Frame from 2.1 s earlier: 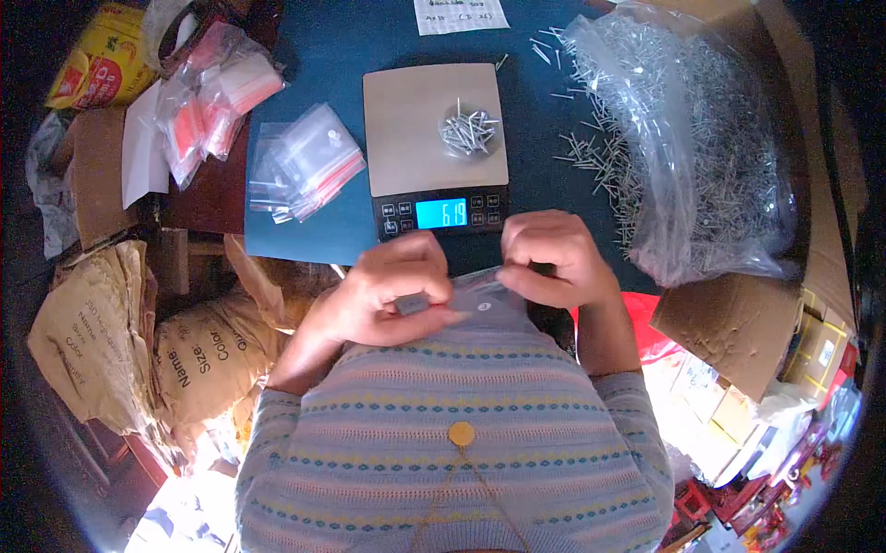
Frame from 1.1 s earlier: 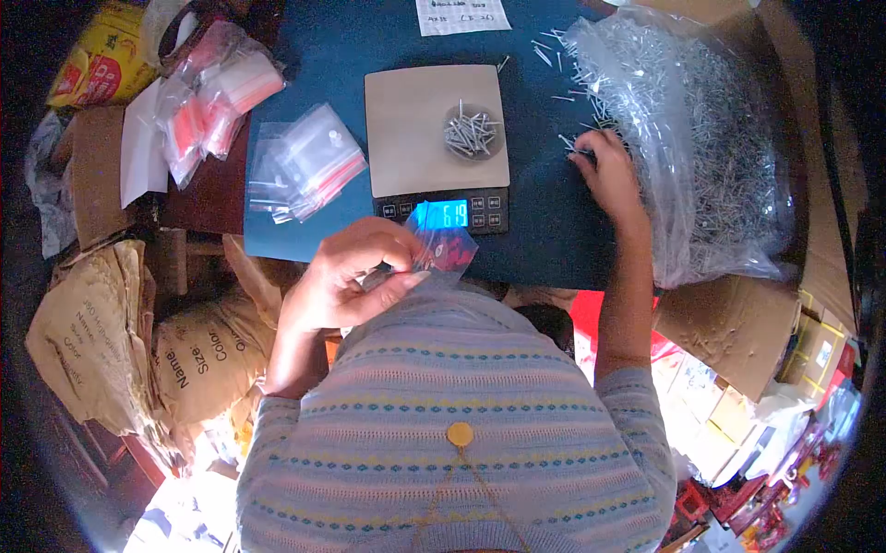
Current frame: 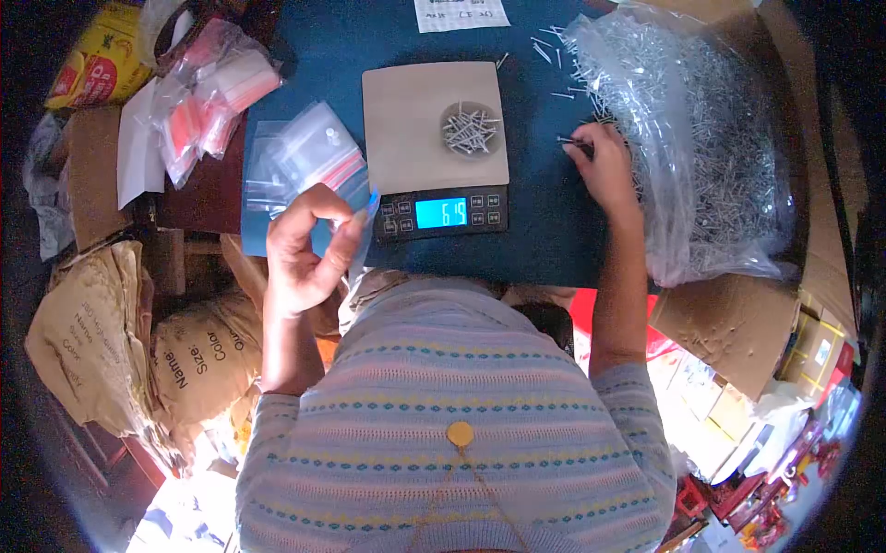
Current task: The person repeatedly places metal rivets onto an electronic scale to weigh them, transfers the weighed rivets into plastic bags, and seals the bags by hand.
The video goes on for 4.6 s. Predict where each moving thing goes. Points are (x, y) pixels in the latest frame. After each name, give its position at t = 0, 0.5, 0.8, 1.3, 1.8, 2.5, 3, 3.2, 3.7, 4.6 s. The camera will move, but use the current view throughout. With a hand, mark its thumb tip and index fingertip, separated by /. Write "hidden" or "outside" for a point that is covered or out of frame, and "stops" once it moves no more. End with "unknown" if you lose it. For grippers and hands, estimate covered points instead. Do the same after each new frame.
small clear zip bag: (364, 228) (360, 233) (371, 231) (367, 231) (368, 238) (368, 228) (365, 233) (368, 234) (345, 222) (347, 220)
left hand: (357, 223)/(348, 226) (356, 222)/(347, 225) (368, 224)/(357, 227) (362, 224)/(354, 227) (364, 230)/(355, 233) (363, 222)/(354, 225) (361, 229)/(353, 229) (364, 225)/(357, 228) (338, 212)/(328, 212) (340, 220)/(331, 217)
right hand: (570, 142)/(578, 136) (576, 136)/(584, 135) (529, 136)/(534, 120) (548, 127)/(553, 117) (466, 143)/(454, 113) (551, 127)/(550, 99) (458, 138)/(454, 118) (466, 123)/(464, 106) (602, 105)/(587, 106) (452, 136)/(458, 118)

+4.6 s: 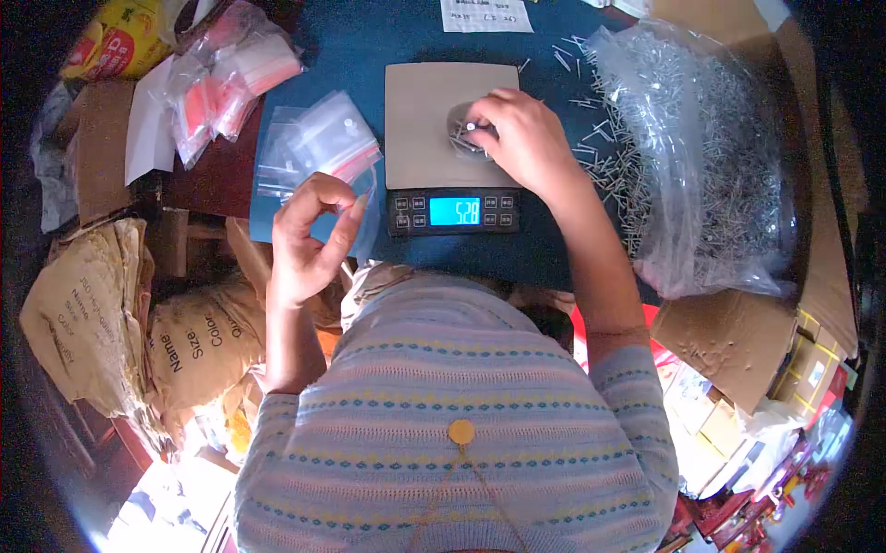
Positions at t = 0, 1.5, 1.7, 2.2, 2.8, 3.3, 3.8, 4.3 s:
small clear zip bag: (364, 210) (367, 208) (347, 193) (390, 151) (444, 162) (435, 171) (444, 208) (441, 210)
left hand: (357, 209)/(349, 206) (362, 206)/(353, 203) (348, 195)/(342, 191) (385, 167)/(384, 159) (450, 178)/(455, 165) (411, 175)/(413, 167) (450, 211)/(449, 200) (410, 231)/(386, 228)
right hand: (472, 136)/(479, 118) (483, 143)/(492, 133) (550, 135)/(558, 125) (473, 168)/(497, 101) (487, 156)/(469, 105) (468, 168)/(473, 138) (455, 208)/(486, 199) (487, 188)/(501, 173)

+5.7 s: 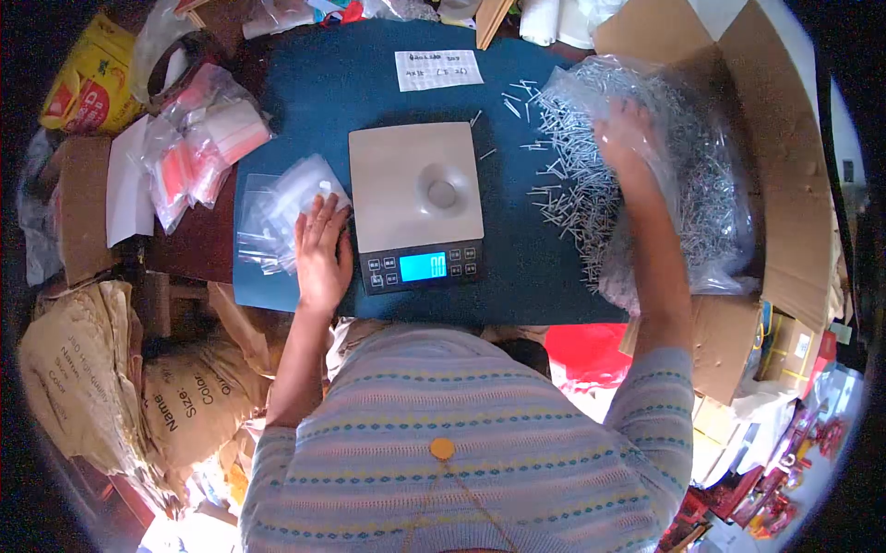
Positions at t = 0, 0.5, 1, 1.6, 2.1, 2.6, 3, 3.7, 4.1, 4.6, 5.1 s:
small clear zip bag: (307, 194) (307, 194) (313, 205) (310, 215) (308, 215) (298, 223) (296, 233) (340, 239) (406, 263) (389, 235) (345, 242)
bunch of silver rivets: hidden hidden hidden (549, 144) (444, 187) stops
left hand: (340, 235)/(345, 209) (341, 231)/(347, 215) (335, 234)/(336, 226) (307, 236)/(306, 233) (304, 236)/(301, 231) (270, 245)/(268, 230) (271, 245)/(273, 243) (341, 248)/(344, 237) (413, 254)/(403, 246) (394, 256)/(370, 256) (342, 233)/(334, 235)
right hand: (596, 119)/(611, 101) (594, 129)/(607, 109) (593, 145)/(587, 126) (536, 151)/(535, 135) (449, 197)/(439, 176) (551, 169)/(547, 148) (501, 176)/(519, 166) (450, 188)/(449, 172) (423, 231)/(430, 227) (437, 196)/(442, 186) (488, 196)/(493, 154)

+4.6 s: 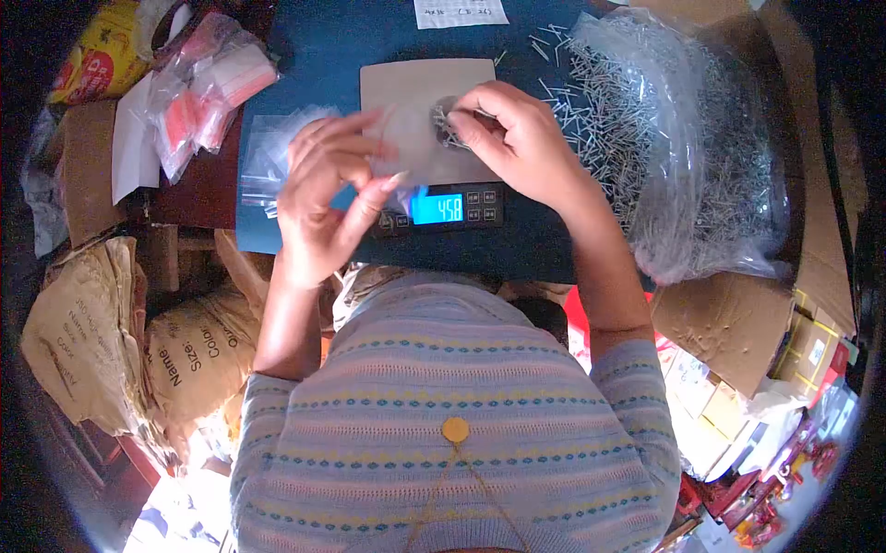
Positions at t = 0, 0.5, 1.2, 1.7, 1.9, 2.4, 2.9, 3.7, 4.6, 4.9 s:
small clear plastic cup: (457, 123) (457, 123) (469, 135) (459, 144) (468, 130) (468, 120) stops
small clear zip bag: (397, 169) (348, 177) (430, 157) (438, 168) (430, 159) (428, 184) (433, 210) (301, 284) hidden hidden
bunch of silver rivets: (447, 127) (447, 127) (468, 134) (452, 155) (445, 164) (426, 189) (422, 215) hidden hidden hidden
left hand: (398, 188)/(371, 188) (342, 164)/(333, 166) (422, 180)/(430, 169) (435, 182)/(440, 168) (426, 175)/(428, 165) (401, 184)/(399, 177) (440, 208)/(442, 200) (302, 277)/(295, 270) (371, 234)/(371, 226) (375, 241)/(375, 229)
right hand: (452, 126)/(458, 115) (511, 133)/(518, 88) (469, 158)/(450, 106) (467, 164)/(432, 119) (477, 148)/(452, 93) (457, 169)/(465, 146) (449, 209)/(476, 199) (598, 154)/(624, 141) (624, 209)/(627, 157) (618, 204)/(616, 167)

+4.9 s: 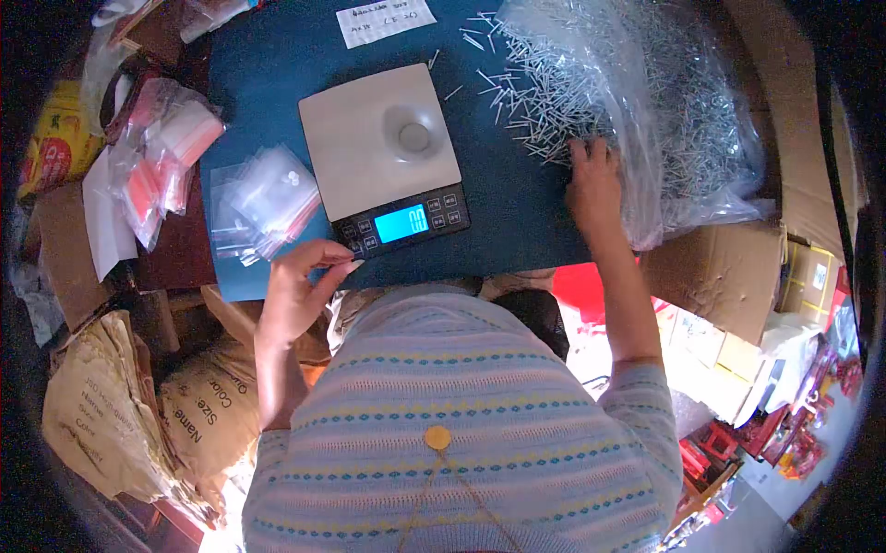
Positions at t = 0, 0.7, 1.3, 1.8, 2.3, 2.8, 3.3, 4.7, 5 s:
small clear zip bag: (278, 191) (278, 191) (278, 191) (274, 185) (268, 204) (291, 256) (313, 251) (343, 251) (395, 253)
bunch of silver rivets: hidden (539, 103) (446, 101) (404, 128) stops
left hand: (346, 268)/(344, 257) (342, 271)/(338, 261) (310, 235)/(306, 222) (296, 217)/(300, 199) (259, 227)/(258, 215) (290, 237)/(278, 247) (308, 234)/(296, 236) (331, 241)/(320, 226) (382, 242)/(366, 214)
right hand: (583, 177)/(574, 141) (525, 109)/(524, 90) (439, 111)/(430, 93) (471, 108)/(460, 105) (527, 110)/(507, 108) (419, 144)/(427, 123) (412, 130)/(421, 124) (419, 100)/(421, 98) (377, 184)/(380, 206)

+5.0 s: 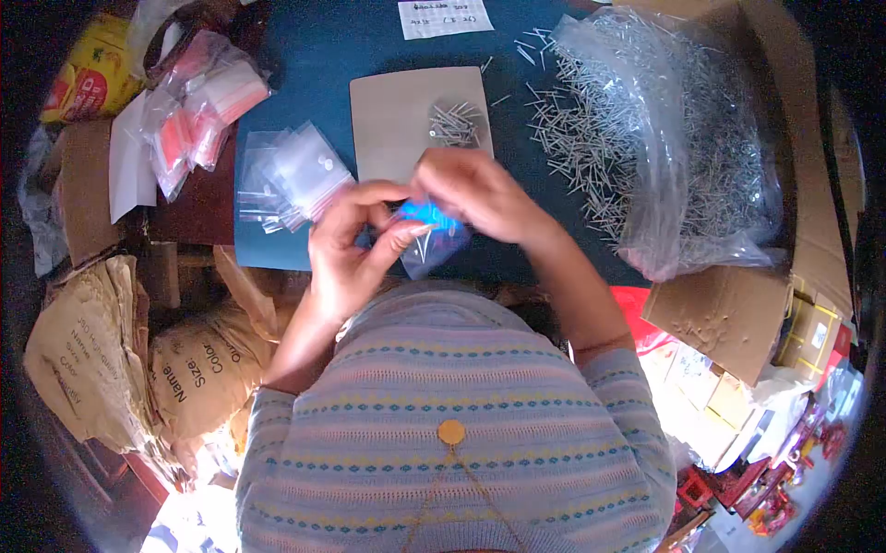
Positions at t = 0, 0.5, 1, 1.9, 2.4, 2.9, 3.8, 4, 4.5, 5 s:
small clear plastic cup: (455, 124) (455, 124) (455, 124) (443, 124) (424, 148) (444, 136) stops
small clear zip bag: (432, 241) (344, 215) (354, 192) (411, 168) (414, 174) (395, 173) (410, 229) (429, 233) (300, 289) hidden
bunch of silver rivets: (454, 124) (454, 124) (454, 124) (442, 122) (416, 155) (392, 187) (393, 232) (430, 236) hidden hidden
left hand: (419, 228)/(409, 198) (340, 201)/(323, 220) (367, 203)/(353, 207) (403, 195)/(411, 177) (403, 190)/(419, 174) (375, 181)/(378, 170) (422, 231)/(416, 226) (402, 237)/(379, 237) (291, 292)/(282, 291) (322, 249)/(315, 240)
right hand: (424, 171)/(422, 194) (541, 119)/(549, 124) (442, 167)/(465, 92) (437, 150)/(417, 99) (438, 167)/(399, 125) (438, 155)/(453, 105) (431, 242)/(465, 222) (451, 235)/(482, 218) (566, 158)/(600, 133) (569, 154)/(576, 139)

